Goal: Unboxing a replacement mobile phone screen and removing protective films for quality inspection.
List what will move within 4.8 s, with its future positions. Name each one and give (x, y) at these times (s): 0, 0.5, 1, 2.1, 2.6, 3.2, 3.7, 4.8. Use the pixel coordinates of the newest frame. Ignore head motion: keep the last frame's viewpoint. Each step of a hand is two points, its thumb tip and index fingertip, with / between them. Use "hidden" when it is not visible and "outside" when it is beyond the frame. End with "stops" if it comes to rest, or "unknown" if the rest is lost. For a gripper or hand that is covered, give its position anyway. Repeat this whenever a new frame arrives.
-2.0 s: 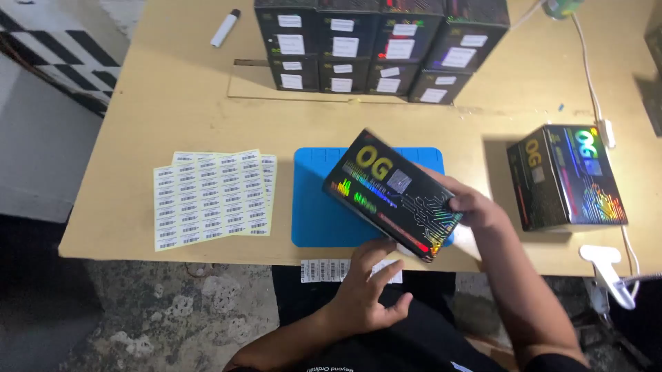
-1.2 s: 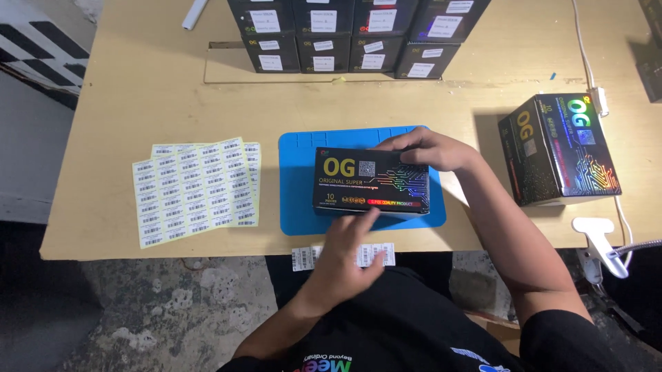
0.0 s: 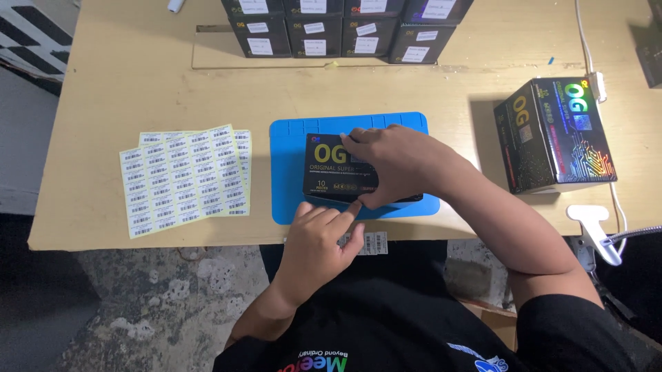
black OG cardboard box: (362, 168) (362, 170) (362, 159) (366, 158) (366, 155) (364, 153) (364, 155) (372, 154)
stack of black screen sleeves: hidden (360, 175) (360, 175) (360, 175) (360, 175) (346, 174) (345, 179) (355, 170)
left hand: (363, 225)/(355, 225) (362, 185)/(353, 161) (353, 163)/(346, 127) (277, 183)/(282, 154) (273, 170)/(281, 146) (378, 237)/(370, 201) (380, 247)/(372, 202) (378, 259)/(373, 209)
right hand: (362, 202)/(348, 147) (378, 150)/(355, 133) (381, 215)/(375, 196) (417, 185)/(422, 151) (404, 171)/(417, 137) (350, 167)/(359, 153) (344, 161)/(356, 141) (366, 207)/(363, 146)

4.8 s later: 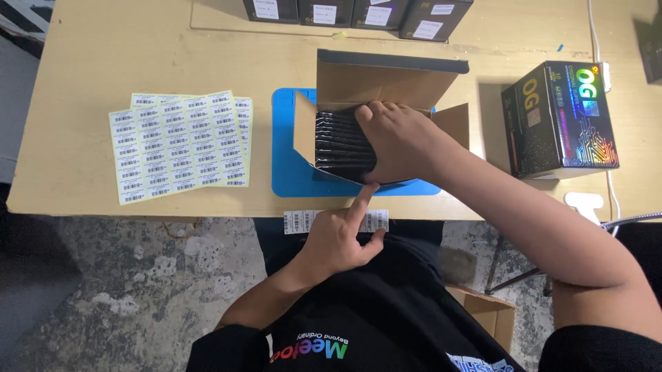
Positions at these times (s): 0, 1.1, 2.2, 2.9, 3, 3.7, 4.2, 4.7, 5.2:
black OG cardboard box: (379, 129) (382, 125) (353, 102) (310, 109) (289, 103) (150, 120) (151, 118) (147, 116) (144, 115)
stack of black screen sleeves: (364, 141) (365, 118) (398, 125) (390, 135) (361, 147) (228, 132) (226, 133) (231, 136) (222, 139)
single black screen sleeve: hidden hidden (398, 122) (313, 125) (301, 126) (225, 128) (220, 130) (226, 132) (216, 135)
left hand: (379, 236)/(377, 185) (350, 201)/(342, 166) (314, 135)/(301, 88) (225, 127)/(240, 104) (215, 139)/(215, 108) (93, 149)/(123, 128) (91, 158)/(127, 131) (73, 159)/(127, 129) (72, 160)/(130, 132)
right hand: (368, 184)/(368, 121) (371, 163)/(367, 109) (392, 125)/(377, 97) (367, 109)/(347, 121) (347, 104)/(328, 121) (199, 110)/(246, 114) (199, 112)/(243, 119) (206, 117)/(249, 113) (198, 131)/(253, 110)

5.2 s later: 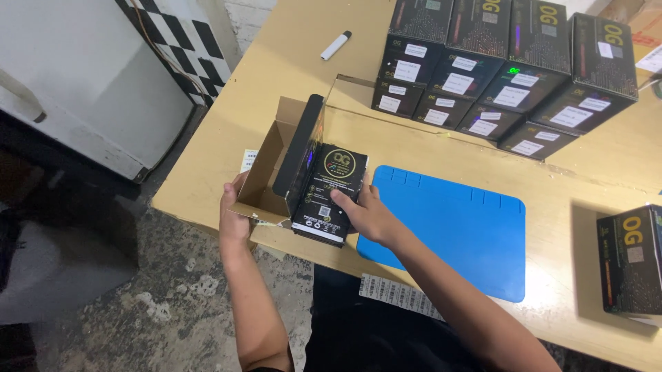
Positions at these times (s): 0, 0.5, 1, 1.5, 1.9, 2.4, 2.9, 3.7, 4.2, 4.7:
single black screen sleeve: (331, 192) (378, 202) (494, 239) (497, 270) (495, 286) (489, 280) (493, 291) (464, 274) (439, 252) (438, 259)
phone screen with flex cable: hidden hidden hidden hidden hidden hidden hidden (523, 285) (564, 266) (499, 271)
left hand: (224, 185)/(265, 173) (193, 206)/(214, 168) (418, 298)/(430, 270) (448, 287)/(473, 235) (435, 289)/(475, 251) (433, 285)/(471, 248) (434, 291)/(475, 257) (413, 283)/(451, 246) (424, 277)/(423, 227) (469, 293)/(489, 250)
right hand: (326, 188)/(361, 178) (382, 200)/(379, 200) (466, 258)/(477, 243) (537, 287)/(544, 267) (546, 284)/(542, 283) (535, 284)/(538, 280) (522, 289)/(528, 284) (534, 289)/(535, 295) (608, 289)/(613, 296) (543, 248)/(535, 232)

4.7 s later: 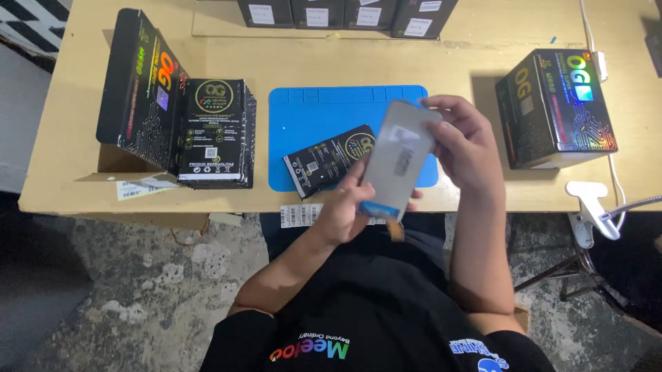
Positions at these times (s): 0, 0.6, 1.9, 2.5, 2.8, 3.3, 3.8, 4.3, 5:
phone screen with flex cable: (398, 160) (357, 127) (359, 133) (354, 131) (350, 129) (339, 124) (342, 132) (350, 151) (354, 152)
left hand: (373, 190)/(384, 143) (353, 207)/(343, 123) (357, 214)/(350, 127) (352, 211)/(345, 123) (351, 212)/(337, 124) (340, 208)/(324, 118) (342, 212)/(330, 126) (362, 231)/(340, 145) (361, 215)/(344, 152)
right hand: (432, 124)/(424, 111) (408, 258)/(371, 204) (400, 241)/(366, 204) (394, 244)/(362, 209) (388, 246)/(358, 219) (374, 259)/(347, 238) (372, 262)/(360, 227) (365, 233)/(361, 196) (358, 230)/(352, 197)

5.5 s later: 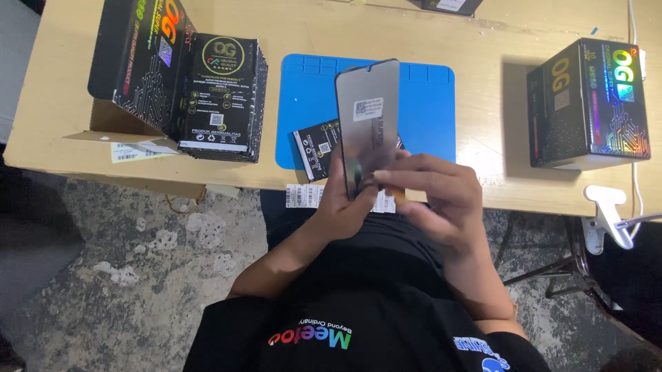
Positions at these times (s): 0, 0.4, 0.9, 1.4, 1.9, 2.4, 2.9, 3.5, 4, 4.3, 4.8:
phone screen with flex cable: (368, 127) (393, 126) (404, 155) (376, 138) (357, 136) (362, 131) (348, 127) (371, 135) (400, 162) (413, 185) (427, 199)
left hand: (377, 188)/(361, 127) (366, 170)/(380, 133) (378, 202)/(373, 162) (373, 174)/(382, 156) (371, 171)/(379, 131) (365, 167)/(387, 154) (359, 165)/(372, 142) (381, 181)/(363, 119) (394, 206)/(389, 137) (394, 230)/(399, 156) (402, 237)/(408, 164)
right hand: (393, 205)/(379, 176) (394, 162)/(396, 117) (418, 171)/(408, 148) (395, 206)/(418, 125) (369, 184)/(376, 167) (378, 182)/(363, 171) (353, 205)/(414, 133) (392, 207)/(406, 173) (424, 205)/(417, 203) (445, 196)/(442, 197) (498, 192)/(478, 185)

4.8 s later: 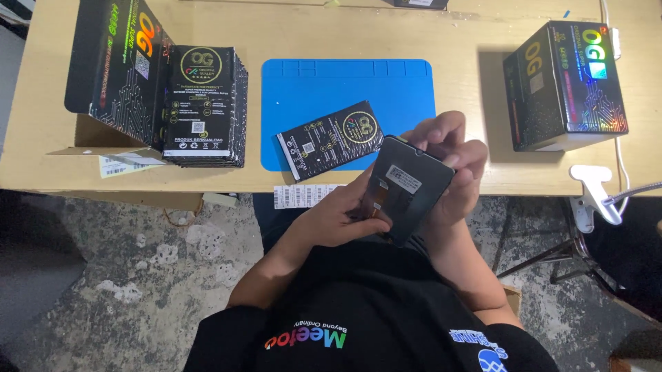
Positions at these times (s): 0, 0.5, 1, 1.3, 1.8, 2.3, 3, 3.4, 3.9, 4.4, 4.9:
phone screen with flex cable: (404, 188) (407, 189) (394, 169) (382, 147) (391, 142) (398, 138) (376, 170) (370, 181) (369, 192) (410, 149) (411, 153)
left hand: (386, 229)/(386, 156) (389, 226)/(389, 155) (383, 210)/(374, 141) (374, 187)/(357, 126) (386, 207)/(397, 163) (392, 203)/(403, 180) (376, 194)/(386, 182) (359, 163)/(374, 153) (352, 176)/(368, 160) (372, 204)/(382, 193) (356, 178)/(364, 172)
right hand: (469, 175)/(449, 169) (476, 174)/(421, 153) (452, 145)/(439, 124) (357, 178)/(419, 100) (389, 150)/(403, 105) (395, 149)/(408, 103) (377, 186)/(381, 122) (368, 201)/(376, 128) (359, 221)/(376, 134) (395, 168)/(405, 118) (476, 162)/(438, 107)

